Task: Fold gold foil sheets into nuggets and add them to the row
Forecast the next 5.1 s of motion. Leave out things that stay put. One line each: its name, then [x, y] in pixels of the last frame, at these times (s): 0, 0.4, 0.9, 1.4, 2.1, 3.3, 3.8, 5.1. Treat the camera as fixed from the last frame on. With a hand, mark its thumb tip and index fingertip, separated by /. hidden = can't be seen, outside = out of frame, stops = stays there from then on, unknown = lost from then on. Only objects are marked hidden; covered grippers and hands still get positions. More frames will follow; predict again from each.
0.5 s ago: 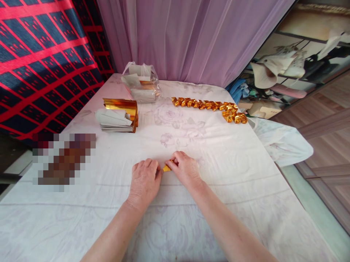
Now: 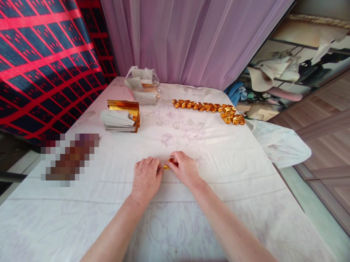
folded gold foil nugget: [167, 166] [168, 164] [174, 163] [179, 169] stops
left hand: [159, 168]/[159, 170] [159, 167]/[161, 167] [165, 172]/[171, 167] [179, 185]/[182, 176] [179, 187]/[179, 173] stops
right hand: [168, 162]/[170, 159] [173, 157]/[172, 158] [183, 167]/[180, 164] [184, 161]/[179, 162] [183, 156]/[183, 157] [178, 161]/[182, 158] [181, 164]/[181, 159] [182, 161]/[180, 153]

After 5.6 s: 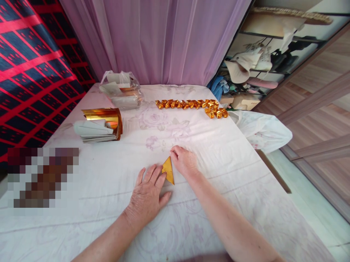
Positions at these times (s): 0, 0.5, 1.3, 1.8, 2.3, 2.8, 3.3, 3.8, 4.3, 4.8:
folded gold foil nugget: [168, 170] [166, 171] [164, 163] [162, 160] [160, 142] stops
left hand: [168, 189]/[166, 175] [170, 187]/[165, 172] [159, 171]/[158, 167] [156, 165]/[159, 164] [152, 141]/[155, 142] stops
right hand: [173, 152]/[171, 153] [175, 164]/[169, 160] [173, 164]/[167, 161] [171, 161]/[166, 160] [170, 140]/[165, 140] [170, 140]/[167, 139] [171, 141]/[167, 139] [171, 141]/[166, 139] [171, 142]/[166, 138] [170, 141]/[168, 141]

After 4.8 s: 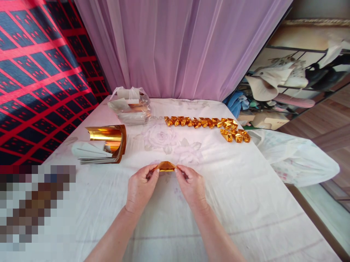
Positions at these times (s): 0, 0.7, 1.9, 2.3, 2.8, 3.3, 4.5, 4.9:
folded gold foil nugget: [166, 167] [167, 171] [167, 172] stops
left hand: [156, 170]/[158, 166] [154, 171]/[156, 173] [155, 173]/[157, 176] [154, 173]/[157, 175] [156, 172]/[157, 175] [157, 172]/[159, 176] [156, 172]/[157, 179] [157, 173]/[156, 181]
right hand: [178, 169]/[175, 167] [178, 171]/[175, 173] [179, 171]/[176, 175] [178, 171]/[174, 174] [178, 171]/[174, 174] [178, 171]/[175, 175] [177, 173]/[175, 178] [177, 172]/[176, 178]

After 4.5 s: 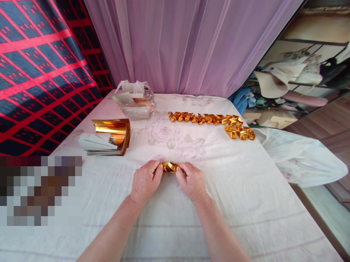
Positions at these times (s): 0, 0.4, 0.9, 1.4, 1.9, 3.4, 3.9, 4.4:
right hand: [180, 167]/[177, 172] [179, 167]/[178, 172] [179, 168]/[179, 175] [179, 168]/[179, 176] [181, 168]/[182, 179] stops

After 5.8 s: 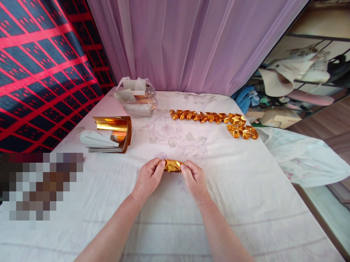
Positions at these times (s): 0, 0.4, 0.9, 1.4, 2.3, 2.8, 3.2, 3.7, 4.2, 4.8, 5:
folded gold foil nugget: [173, 166] [173, 164] [174, 165] [171, 166] [189, 150] [186, 155] [194, 148] [223, 130] stops
right hand: [182, 165]/[185, 176] [184, 164]/[186, 176] [184, 164]/[181, 171] [182, 167]/[182, 176] [196, 157]/[194, 166] [197, 160]/[199, 170] [202, 158]/[201, 166] [228, 138]/[225, 141] stops

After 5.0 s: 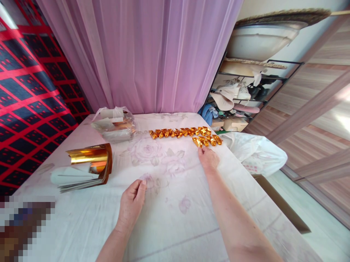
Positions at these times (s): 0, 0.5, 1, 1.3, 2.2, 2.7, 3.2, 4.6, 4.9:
left hand: [145, 182]/[144, 193] [145, 182]/[144, 192] [145, 182]/[144, 192] [145, 182]/[144, 192] [145, 181]/[144, 192] [145, 181]/[144, 192] [145, 181]/[145, 192] [131, 192]/[131, 199] [91, 194]/[103, 200]
right hand: [201, 148]/[201, 152] [202, 148]/[201, 151] [203, 148]/[202, 150] [203, 147]/[202, 150] [202, 147]/[202, 150] [201, 148]/[201, 151] [201, 149]/[201, 152] [173, 180]/[169, 175] [132, 164]/[131, 164]

